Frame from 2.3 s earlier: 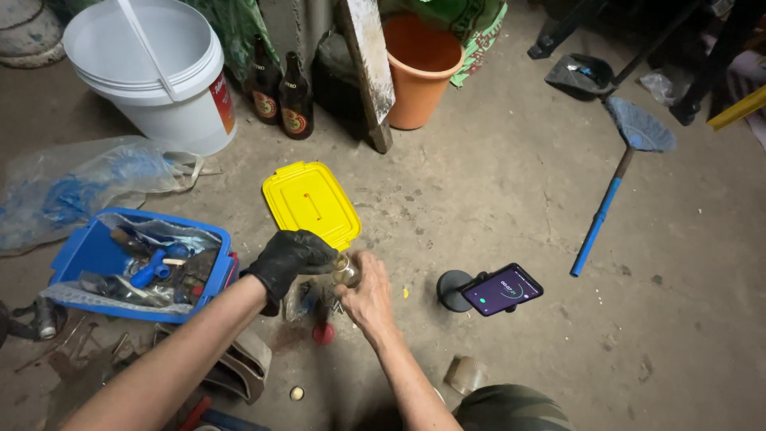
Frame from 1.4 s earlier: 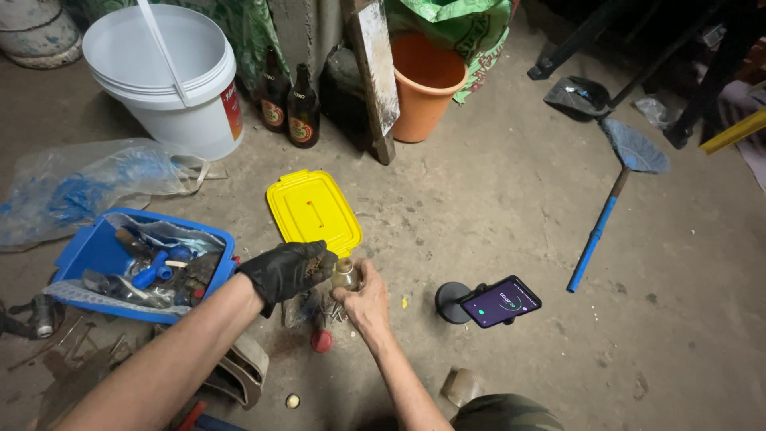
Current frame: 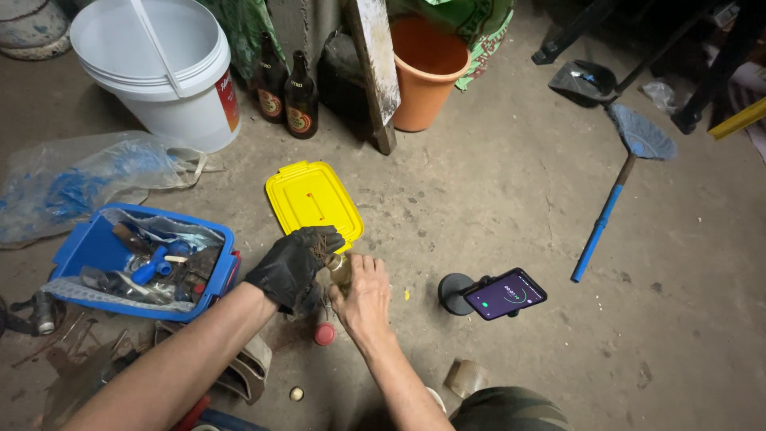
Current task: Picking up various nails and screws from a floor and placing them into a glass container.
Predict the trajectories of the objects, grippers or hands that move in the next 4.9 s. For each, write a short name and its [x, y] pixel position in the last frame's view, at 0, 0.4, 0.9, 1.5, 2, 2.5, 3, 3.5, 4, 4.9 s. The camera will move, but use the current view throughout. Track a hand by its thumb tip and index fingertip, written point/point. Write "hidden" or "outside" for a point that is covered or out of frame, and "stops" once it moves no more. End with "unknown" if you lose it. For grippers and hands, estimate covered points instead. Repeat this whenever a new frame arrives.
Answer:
handful of rusty nails: [320, 248] [318, 248] [323, 237] [331, 237] [332, 231] [330, 235] [327, 235] [322, 241] [323, 244] [314, 244]
left hand: [313, 233]/[331, 231] [316, 230]/[332, 229] [316, 221]/[329, 219] [311, 224]/[332, 216] [315, 219]/[337, 213] [312, 217]/[333, 212] [310, 218]/[326, 211] [309, 218]/[323, 212] [313, 219]/[323, 216] [300, 221]/[312, 209]
right hand: [336, 289]/[349, 255] [329, 293]/[340, 257] [331, 284]/[344, 249] [341, 285]/[354, 248] [340, 279]/[355, 242] [342, 281]/[357, 243] [342, 281]/[356, 240] [341, 285]/[352, 244] stops

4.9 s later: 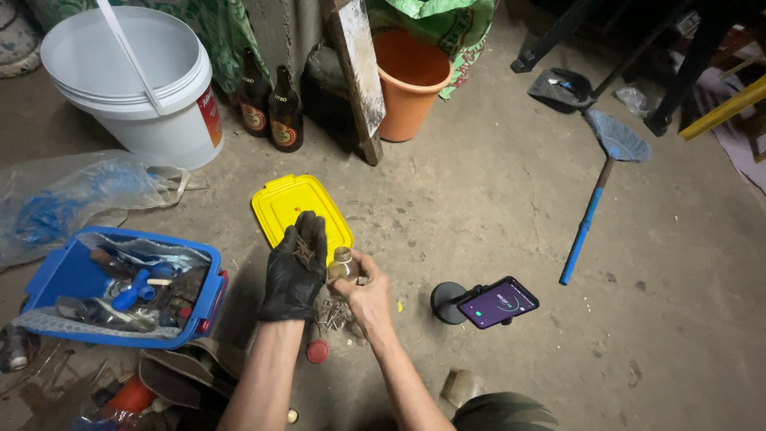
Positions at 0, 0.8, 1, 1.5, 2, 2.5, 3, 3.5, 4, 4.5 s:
handful of rusty nails: [303, 251] [317, 254] [317, 254] [319, 256] [310, 259] [309, 260] [305, 256] [314, 251] [314, 251] [320, 251]
left hand: [288, 229]/[300, 216] [300, 226]/[326, 218] [303, 226]/[330, 219] [309, 228]/[333, 222] [294, 234]/[312, 223] [293, 227]/[307, 224] [293, 226]/[313, 221] [283, 222]/[324, 209] [286, 222]/[325, 212] [299, 222]/[338, 215]
right hand: [335, 282]/[345, 252] [333, 294]/[344, 252] [333, 293]/[342, 249] [337, 295]/[342, 250] [336, 289]/[344, 253] [341, 276]/[346, 248] [338, 281]/[350, 248] [338, 291]/[347, 252] [334, 299]/[341, 257] [334, 293]/[348, 255]

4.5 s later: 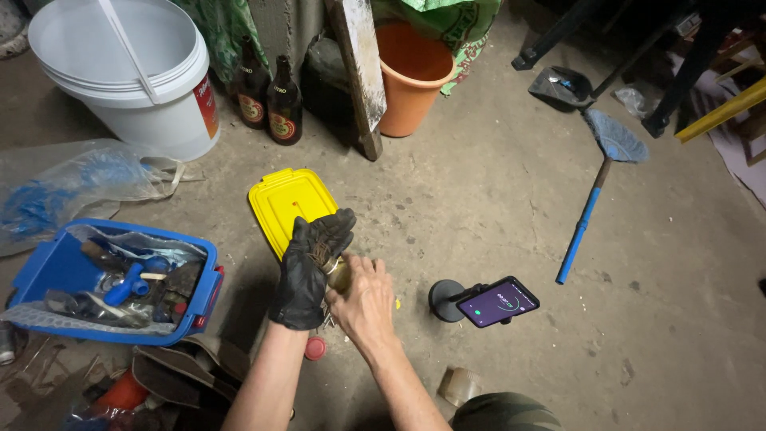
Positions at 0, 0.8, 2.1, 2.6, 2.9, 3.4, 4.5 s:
small glass bottle: [340, 275] [339, 272] [364, 254] [358, 257] [352, 261] [343, 267] [334, 277]
handful of rusty nails: [320, 250] [313, 254] [303, 254] [307, 253] [310, 256] stops
left hand: [298, 221]/[338, 214] [289, 226]/[318, 219] [283, 218]/[310, 201] [295, 224]/[319, 200] [284, 216]/[331, 203] [301, 218]/[345, 213] [295, 221]/[337, 213]
right hand: [333, 294]/[349, 255] [337, 288]/[349, 254] [359, 263]/[370, 240] [349, 269]/[366, 242] [348, 283]/[360, 246] [348, 293]/[347, 247] [332, 297]/[337, 258]

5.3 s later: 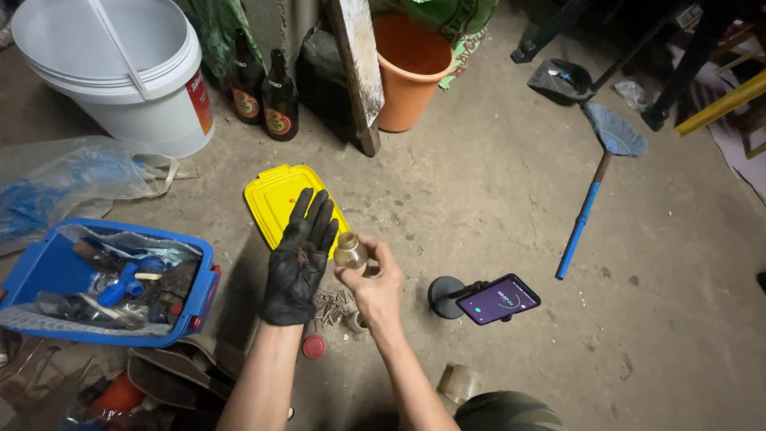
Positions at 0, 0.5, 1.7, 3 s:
small glass bottle: [349, 255] [335, 276] [341, 268] [348, 256]
handful of rusty nails: [303, 256] [303, 256] [320, 251] hidden
left hand: [295, 224]/[305, 193] [253, 220]/[311, 191] [310, 221]/[338, 207] [287, 224]/[306, 205]
right hand: [342, 270]/[356, 240] [334, 293]/[345, 257] [337, 285]/[352, 252] [344, 271]/[350, 239]

